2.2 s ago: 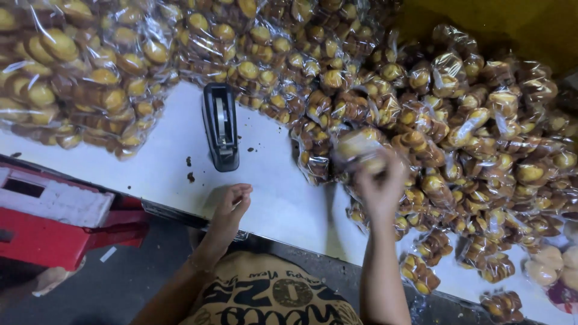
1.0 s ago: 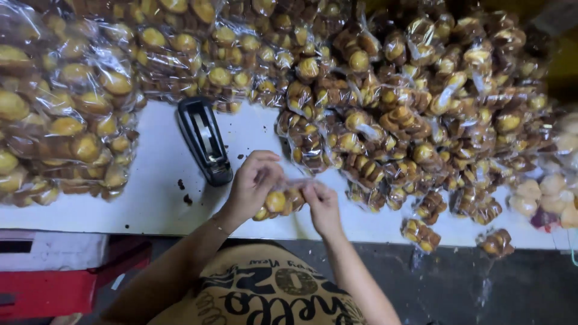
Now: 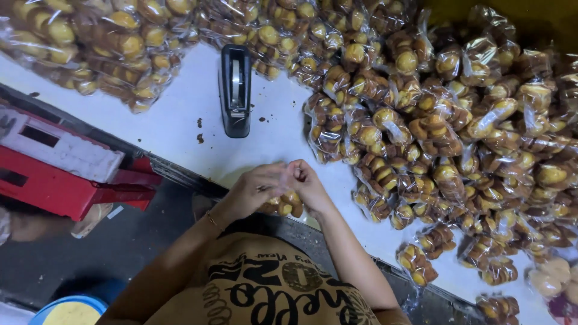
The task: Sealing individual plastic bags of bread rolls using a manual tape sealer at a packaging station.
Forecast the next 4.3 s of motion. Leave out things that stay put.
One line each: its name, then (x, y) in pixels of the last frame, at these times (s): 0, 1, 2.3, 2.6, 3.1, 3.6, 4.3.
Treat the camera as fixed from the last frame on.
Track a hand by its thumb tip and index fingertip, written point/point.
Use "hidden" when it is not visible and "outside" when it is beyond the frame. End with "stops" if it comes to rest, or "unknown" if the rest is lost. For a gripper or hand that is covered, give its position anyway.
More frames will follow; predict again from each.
clear bag of bread rolls: (282, 200) (238, 173) (473, 94) hidden hidden hidden hidden
clear bag of bread rolls: hidden hidden hidden (288, 165) (286, 198) (254, 164) (227, 156)
left hand: (286, 190)/(284, 188) (233, 152)/(220, 158) unknown
right hand: (287, 179)/(287, 168) (233, 102)/(239, 111) (405, 141)/(434, 134) (301, 153)/(305, 151) (289, 175)/(284, 158) (259, 164)/(254, 160) (238, 121)/(247, 129)

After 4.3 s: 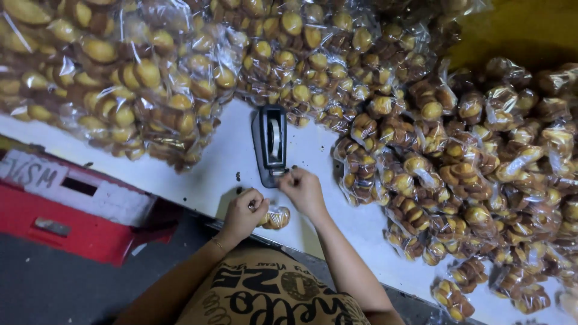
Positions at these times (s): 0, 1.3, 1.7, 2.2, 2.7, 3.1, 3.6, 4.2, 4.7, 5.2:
clear bag of bread rolls: hidden (371, 169) (354, 243) (336, 269) (299, 224) (287, 223) (272, 204) (377, 195) hidden hidden
clear bag of bread rolls: hidden hidden hidden hidden hidden hidden hidden (288, 50) (345, 195) (325, 247)
left hand: (267, 201)/(255, 209) (362, 132)/(352, 136) (366, 224)/(360, 225) (341, 257)/(339, 259) (299, 227)/(293, 225) (279, 209)/(269, 224) (262, 185)/(250, 198) (318, 60)/(306, 58) (342, 174)/(336, 174) (337, 237)/(334, 231)
right hand: (279, 179)/(288, 186) (359, 196)/(381, 168) (361, 233)/(360, 226) (332, 244)/(333, 219) (310, 226)/(307, 224) (285, 187)/(294, 181) (279, 186)/(282, 188) (397, 219)/(397, 203) (346, 200)/(356, 185) (337, 226)/(334, 217)

